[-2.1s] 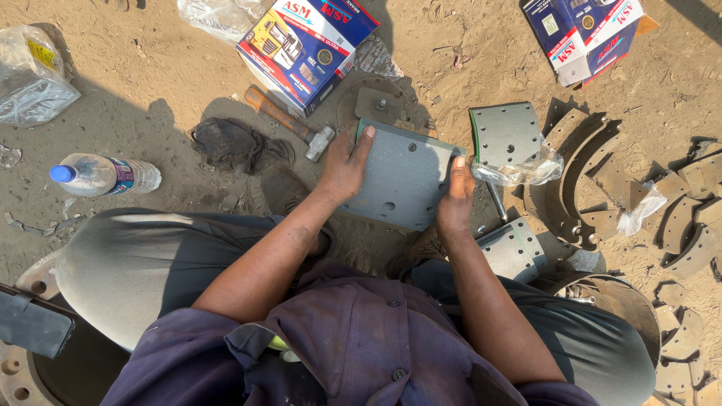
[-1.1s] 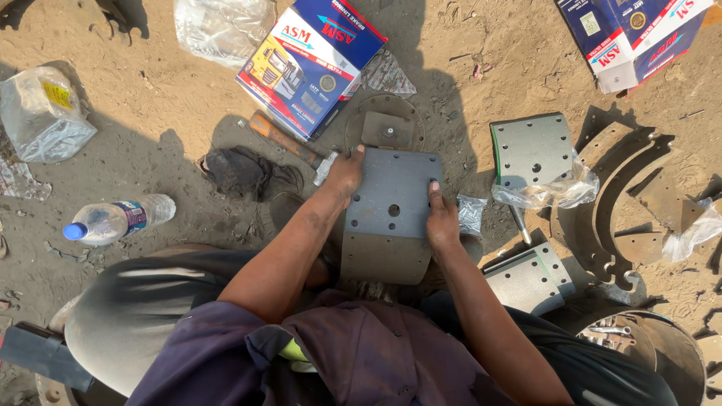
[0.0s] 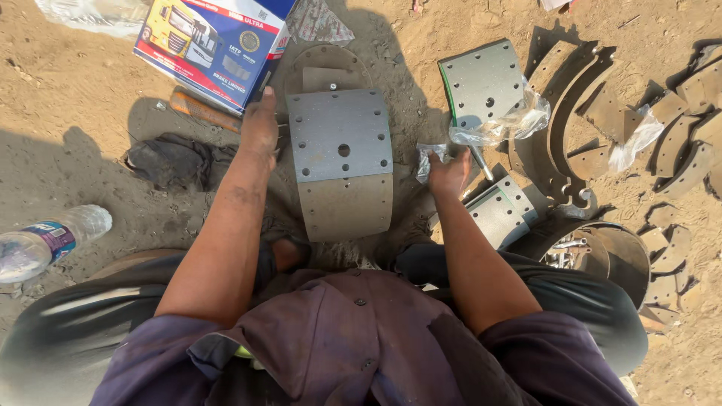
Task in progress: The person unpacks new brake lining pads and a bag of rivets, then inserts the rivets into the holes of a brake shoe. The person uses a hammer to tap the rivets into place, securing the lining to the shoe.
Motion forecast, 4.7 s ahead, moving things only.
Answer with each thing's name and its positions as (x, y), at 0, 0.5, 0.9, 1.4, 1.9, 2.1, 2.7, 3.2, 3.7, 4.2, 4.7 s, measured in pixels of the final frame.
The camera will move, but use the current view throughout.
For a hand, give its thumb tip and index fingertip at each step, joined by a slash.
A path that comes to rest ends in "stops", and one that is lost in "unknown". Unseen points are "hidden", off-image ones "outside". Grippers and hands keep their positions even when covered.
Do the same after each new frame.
small clear plastic rivet bag: (431, 161) (441, 125) (372, 220) (379, 243) (360, 246) (360, 244) (367, 245) (371, 237) (379, 210) (364, 219) (370, 222)
left hand: (271, 88)/(270, 100) (293, 114)/(274, 101) (384, 250)/(375, 215) (396, 274)/(371, 234) (370, 239)/(359, 236) (368, 229)/(359, 217) (373, 241)/(366, 231) (383, 237)/(380, 232) (380, 226)/(371, 217) (375, 218)/(367, 213) (378, 219)/(368, 219)
right hand: (425, 150)/(452, 150) (428, 130)/(438, 132) (400, 211)/(402, 204) (398, 231)/(399, 228) (378, 251)/(379, 239) (369, 256)/(374, 239) (375, 250)/(375, 240) (382, 239)/(378, 236) (381, 231)/(389, 191) (374, 236)/(380, 217) (382, 229)/(389, 225)

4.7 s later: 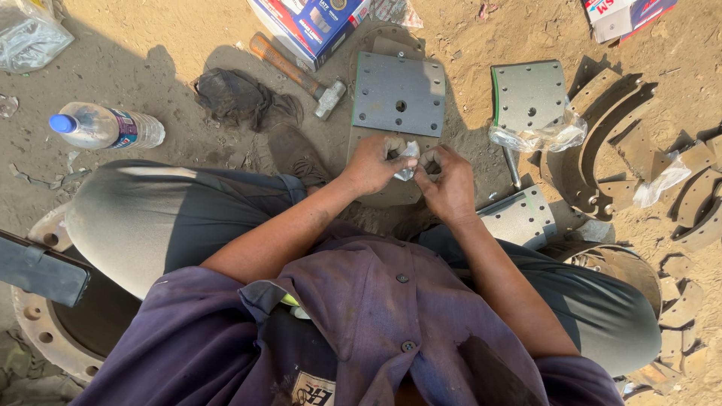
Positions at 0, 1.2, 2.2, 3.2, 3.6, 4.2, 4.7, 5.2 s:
small clear plastic rivet bag: (407, 160) (404, 163) (404, 155) (407, 153) (412, 135) (413, 143) (400, 152) (404, 149)
left hand: (413, 162)/(403, 162) (412, 156)/(407, 157) (410, 153)/(404, 166) (412, 157)/(402, 173) (414, 141)/(402, 152) (409, 161)/(411, 146) (407, 159)/(410, 147) (413, 152)/(410, 148)
right hand: (417, 169)/(425, 166) (407, 171)/(412, 167) (413, 157)/(421, 157) (406, 166)/(417, 152) (413, 148)/(421, 139) (417, 156)/(413, 149) (404, 154)/(405, 154) (407, 156)/(404, 144)

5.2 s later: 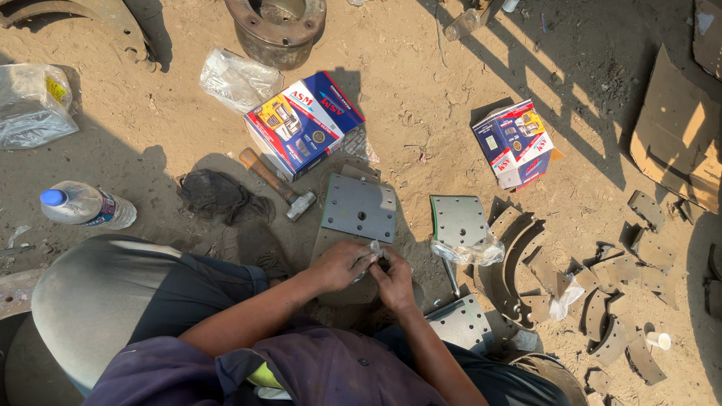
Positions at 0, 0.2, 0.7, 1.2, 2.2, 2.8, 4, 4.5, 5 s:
small clear plastic rivet bag: (369, 257) (368, 265) (372, 267) (372, 266) (368, 254) (350, 266) (356, 260) (365, 262) (414, 247)
handful of silver rivets: hidden hidden hidden hidden (365, 256) (342, 275) (346, 278) (341, 272) (351, 268)
left hand: (376, 259)/(374, 257) (377, 259)/(370, 267) (381, 260)/(374, 260) (385, 265)/(376, 271) (355, 224)/(358, 232) (354, 239)/(367, 252) (360, 246)/(367, 254) stops
right hand: (371, 264)/(369, 254) (374, 269)/(373, 261) (376, 266)/(374, 259) (380, 259)/(390, 246) (380, 259)/(377, 261) (356, 288)/(359, 279) (355, 276)/(360, 267) (352, 293)/(352, 287) (427, 261)/(430, 249)

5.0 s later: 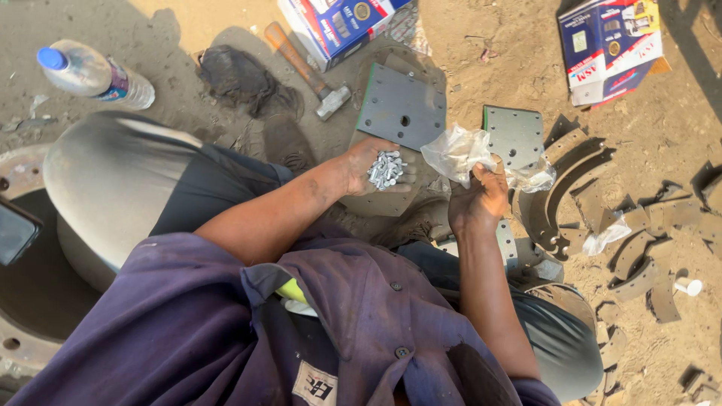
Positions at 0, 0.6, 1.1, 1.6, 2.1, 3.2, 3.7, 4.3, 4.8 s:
curved steel brake shoe: (381, 197) (381, 197) (381, 197) (381, 197) (381, 197) (381, 197) (381, 197) (383, 172) (382, 181)
small clear plastic rivet bag: (457, 153) (414, 153) (503, 166) (496, 193) stops
handful of silver rivets: (386, 170) (390, 171) (382, 159) (459, 156) (449, 156) (471, 153) stops
left hand: (396, 144)/(411, 158) (399, 145)/(419, 149) (395, 133)/(407, 146) (474, 152)/(478, 152) (448, 96)/(454, 97) (411, 129)/(409, 131) (402, 132)/(412, 149) (383, 91)/(365, 101) (387, 108)/(375, 118)
right hand: (478, 173)/(484, 159) (433, 175)/(432, 165) (503, 168)/(510, 167) (478, 146)/(459, 130) (466, 158)/(461, 148) (494, 152)/(490, 146) (461, 143)/(452, 137) (438, 140)/(434, 136) (436, 147)/(434, 141)

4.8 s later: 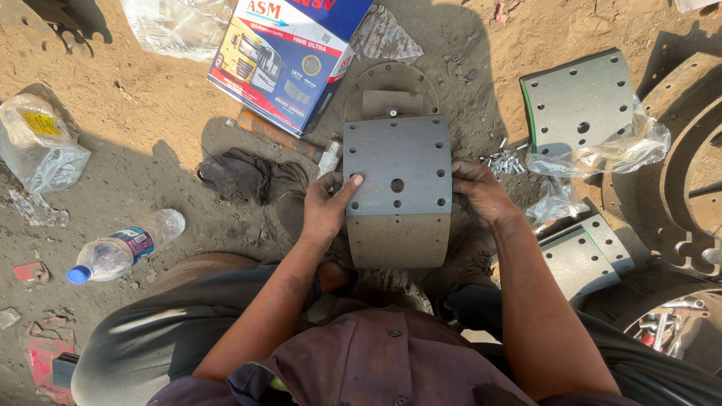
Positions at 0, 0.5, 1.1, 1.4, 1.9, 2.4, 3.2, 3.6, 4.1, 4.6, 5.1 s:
grey brake lining pad: (397, 166) (397, 168) (392, 169) (392, 168) (393, 167) (393, 166) (397, 170) (403, 171) (423, 179) (410, 188) (414, 181)
curved steel brake shoe: (398, 231) (397, 233) (393, 235) (392, 233) (395, 235) (391, 232) (394, 237) (396, 239) (409, 257) (407, 272) (410, 268)
left hand: (359, 178)/(356, 185) (358, 180)/(356, 188) (349, 186)/(336, 183) (350, 185)/(333, 175) (325, 175)/(320, 169) (336, 180)/(342, 176) (341, 162)/(356, 159) (347, 164)/(365, 165) (344, 188)/(370, 185) (338, 215)/(350, 204) (349, 215)/(352, 207)
right hand: (443, 182)/(438, 177) (441, 182)/(435, 173) (440, 168)/(434, 174) (442, 169)/(435, 173) (439, 169)/(437, 167) (437, 169)/(433, 168) (439, 172)/(433, 170) (446, 163)/(452, 166) (483, 188)/(484, 174) (471, 203)/(466, 191) (480, 192)/(468, 184)

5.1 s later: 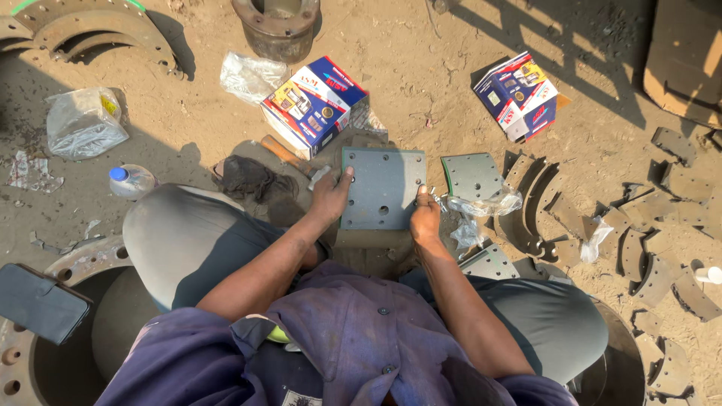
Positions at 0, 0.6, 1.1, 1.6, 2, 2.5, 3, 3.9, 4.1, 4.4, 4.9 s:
grey brake lining pad: (382, 189) (567, 238) hidden hidden hidden hidden hidden hidden hidden hidden hidden
curved steel brake shoe: (376, 237) (494, 132) (360, 209) (344, 209) (349, 188) (350, 149) (353, 148) (358, 144) (354, 117) (354, 122) (337, 123)
left hand: (350, 172)/(346, 183) (461, 229)/(428, 202) (314, 191)/(314, 203) (330, 206)/(332, 216) (329, 178)/(332, 186) (331, 145)/(334, 152) (368, 171)/(375, 169) (340, 109)/(337, 118) (333, 99)/(333, 111) (326, 104)/(323, 115) (313, 107)/(314, 122)
right hand: (423, 189)/(415, 196) (565, 126)/(542, 108) (457, 126)/(429, 154) (425, 181)/(409, 190) (398, 162)/(401, 170) (395, 118)/(406, 129) (394, 119)/(407, 131) (412, 123)/(416, 130) (425, 171)/(423, 173) (396, 193)/(401, 188) (406, 199)/(406, 199)

